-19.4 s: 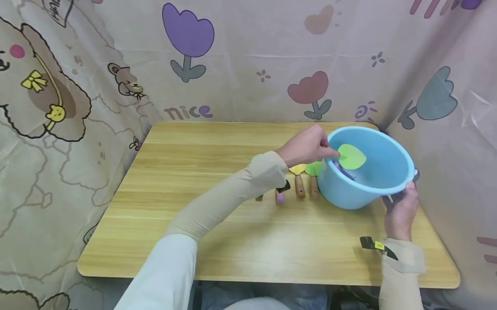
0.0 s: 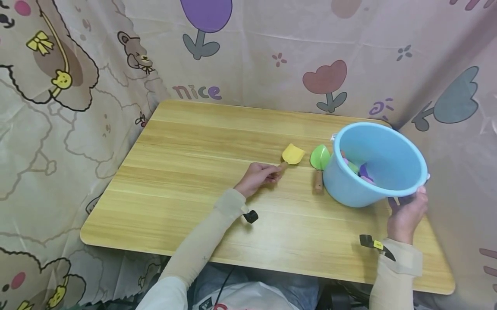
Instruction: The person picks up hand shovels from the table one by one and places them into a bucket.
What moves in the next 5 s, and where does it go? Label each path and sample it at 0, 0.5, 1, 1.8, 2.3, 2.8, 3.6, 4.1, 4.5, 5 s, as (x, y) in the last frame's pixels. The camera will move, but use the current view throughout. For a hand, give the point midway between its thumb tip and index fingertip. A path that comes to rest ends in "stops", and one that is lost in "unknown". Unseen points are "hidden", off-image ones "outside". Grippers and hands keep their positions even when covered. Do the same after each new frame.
yellow shovel with wooden handle: (288, 160) (288, 153) (292, 146) (333, 136) (350, 142) (355, 159) (361, 165) (365, 168) (368, 170) (362, 165)
left hand: (277, 171) (274, 165) (276, 158) (310, 146) (332, 150) (343, 151) (367, 152) (366, 153) (364, 161) (318, 147)

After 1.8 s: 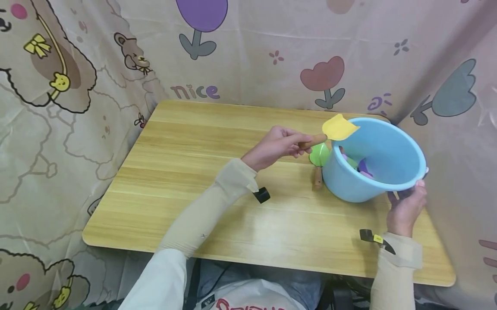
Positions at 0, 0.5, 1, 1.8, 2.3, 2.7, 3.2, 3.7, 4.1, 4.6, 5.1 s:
yellow shovel with wooden handle: (331, 133) (348, 138) (354, 155) (360, 160) (363, 163) (367, 166) (361, 161) stops
green pointed shovel with wooden handle: (318, 164) (318, 164) (318, 164) (318, 164) (318, 164) (318, 164) (318, 164) (318, 164) (323, 159) (313, 156) (306, 146)
left hand: (309, 143) (330, 146) (342, 147) (365, 148) (365, 149) (362, 156) (317, 143) (312, 180) (317, 180) (302, 173) (284, 164)

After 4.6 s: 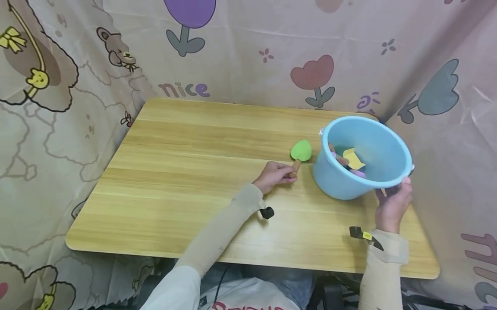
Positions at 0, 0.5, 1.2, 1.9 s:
green pointed shovel with wooden handle: (299, 158) (290, 148) (311, 133) (344, 135)
left hand: (292, 171) (274, 163) (277, 148) (313, 142)

